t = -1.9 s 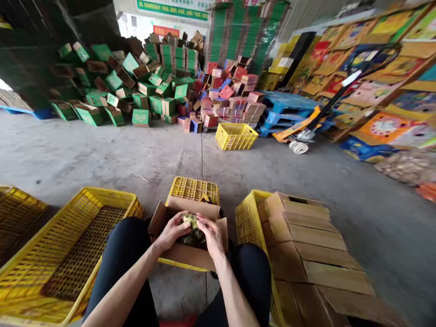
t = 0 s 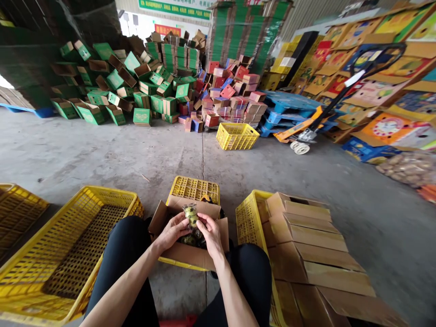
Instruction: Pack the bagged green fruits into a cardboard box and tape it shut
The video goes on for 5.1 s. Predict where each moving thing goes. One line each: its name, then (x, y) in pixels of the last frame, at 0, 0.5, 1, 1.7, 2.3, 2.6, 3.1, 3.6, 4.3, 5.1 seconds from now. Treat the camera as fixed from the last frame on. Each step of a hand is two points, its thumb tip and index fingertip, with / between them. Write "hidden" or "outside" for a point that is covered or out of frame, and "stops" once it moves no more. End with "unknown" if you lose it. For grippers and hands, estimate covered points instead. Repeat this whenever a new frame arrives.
bagged green fruit: (191, 214) (194, 219) (198, 222) (223, 220) (208, 250) (211, 242) (207, 234) (204, 230) (193, 215) (196, 214)
left hand: (188, 220)/(191, 213) (190, 223)/(192, 217) (185, 215)/(186, 210) (160, 211)/(159, 211) (186, 263)/(190, 235) (175, 259)/(183, 240) (178, 261)/(186, 234) (194, 254)/(195, 226) (193, 223)/(198, 217) (191, 217)/(193, 209)
right hand: (197, 220)/(197, 214) (201, 218)/(199, 215) (208, 215)/(205, 211) (228, 210)/(228, 213) (204, 229)/(201, 224) (214, 225)/(216, 212) (212, 221)/(212, 210) (212, 216)/(212, 209) (197, 219)/(194, 213) (207, 211)/(203, 214)

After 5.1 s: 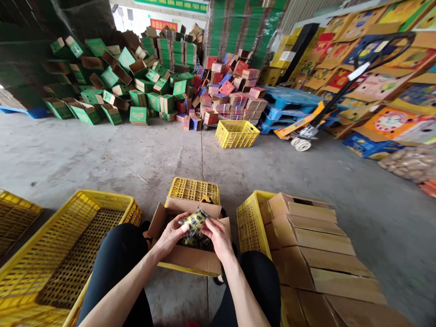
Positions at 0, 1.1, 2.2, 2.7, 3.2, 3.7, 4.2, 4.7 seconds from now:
bagged green fruit: (194, 221) (192, 223) (173, 228) (171, 231) (175, 237) (178, 236) hidden hidden
bagged green fruit: hidden hidden (195, 225) (195, 232) (194, 237) (198, 230) (207, 225) (210, 225)
left hand: (188, 224)/(191, 214) (186, 224)/(189, 223) (175, 215)/(177, 214) (177, 217)/(175, 218) (185, 227)/(181, 225) (184, 216)/(177, 225) (193, 218)/(195, 220) (194, 242)/(187, 225)
right hand: (206, 218)/(202, 220) (192, 231)/(195, 222) (198, 226)/(195, 220) unknown

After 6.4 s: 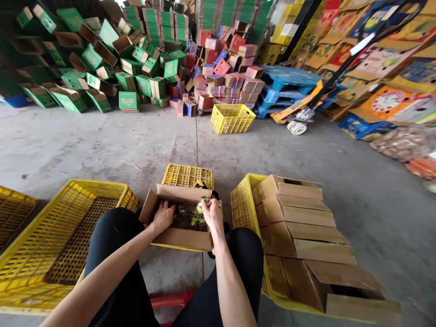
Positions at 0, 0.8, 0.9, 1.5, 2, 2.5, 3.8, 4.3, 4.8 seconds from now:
bagged green fruit: (202, 207) (190, 211) (191, 210) (189, 206) (187, 201) (179, 204) (188, 207) (187, 204) (183, 202)
left hand: (171, 215)/(175, 207) (185, 208)/(190, 203) (185, 209)/(190, 204) (181, 201)/(187, 202) (174, 192)/(180, 199) (178, 198)/(183, 198) (183, 206)/(188, 204) (177, 197)/(185, 198) (180, 202)/(185, 200)
right hand: (204, 201)/(207, 203) (196, 203)/(196, 202) (197, 202)/(199, 203) (199, 199)/(201, 203) (196, 200)/(193, 200) (186, 207)/(183, 201) (196, 200)/(195, 200) (196, 199)/(194, 200) (190, 202)/(190, 202)

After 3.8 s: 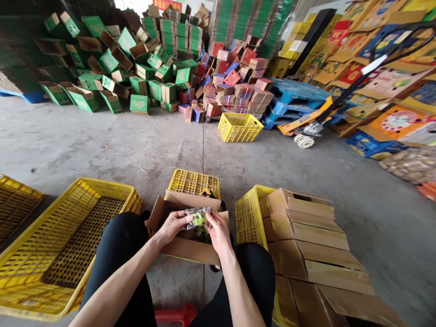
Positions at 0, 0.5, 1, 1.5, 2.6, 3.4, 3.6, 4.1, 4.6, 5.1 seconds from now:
bagged green fruit: (197, 218) (197, 215) (192, 212) (194, 212) (195, 215) (195, 212) (190, 214) (194, 215) (194, 215) (173, 200)
left hand: (193, 217)/(197, 214) (187, 206)/(193, 208) (190, 212)/(194, 209) (196, 219)/(201, 211) (192, 216)/(191, 205) (191, 215)/(191, 207) (187, 210)/(189, 205) (189, 212)/(193, 203) (189, 211)/(193, 206) (173, 200)/(173, 191)
right hand: (206, 211)/(205, 211) (207, 210)/(204, 210) (200, 213)/(199, 213) (201, 213)/(200, 213) (202, 212)/(202, 210) (198, 218)/(199, 213) (200, 222)/(190, 215) (204, 211)/(201, 206) (198, 216)/(197, 213) (185, 226)/(182, 217)

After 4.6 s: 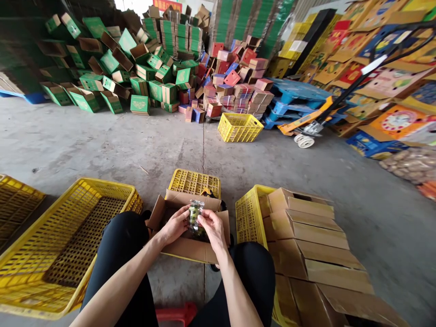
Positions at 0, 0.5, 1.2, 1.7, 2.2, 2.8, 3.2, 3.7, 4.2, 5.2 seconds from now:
bagged green fruit: (195, 214) (174, 200) (177, 206) hidden hidden hidden hidden hidden hidden hidden
bagged green fruit: hidden hidden (189, 220) (193, 229) (203, 222) (211, 221) (198, 218) (186, 203) (191, 208) (198, 210)
left hand: (190, 210)/(193, 205) (174, 199)/(173, 191) (178, 205)/(176, 199) (180, 220)/(176, 207) (181, 219)/(185, 211) (195, 221)/(196, 213) (197, 224)/(198, 211) (185, 207)/(186, 198) (187, 210)/(189, 202) (192, 214)/(188, 196)
right hand: (199, 215)/(198, 212) (185, 226)/(182, 217) (185, 226)/(189, 218) (191, 235)/(191, 226) (201, 228)/(201, 220) (207, 221)/(209, 216) (198, 213)/(196, 210) (178, 228)/(179, 217) unknown

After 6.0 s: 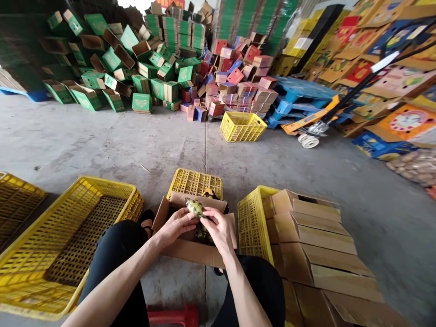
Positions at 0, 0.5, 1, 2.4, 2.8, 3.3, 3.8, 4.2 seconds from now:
left hand: (193, 211)/(195, 210) (194, 214)/(196, 208) (192, 209)/(195, 208) (192, 207)/(188, 211) (189, 204)/(191, 202) (192, 213)/(191, 198) (193, 211)/(193, 202) (192, 212)/(191, 203)
right hand: (201, 217)/(202, 215) (204, 213)/(202, 212) (206, 211)/(206, 205) (208, 212)/(212, 215) (205, 215)/(209, 218) (211, 210)/(211, 206) (209, 211)/(209, 211) (210, 210)/(208, 203)

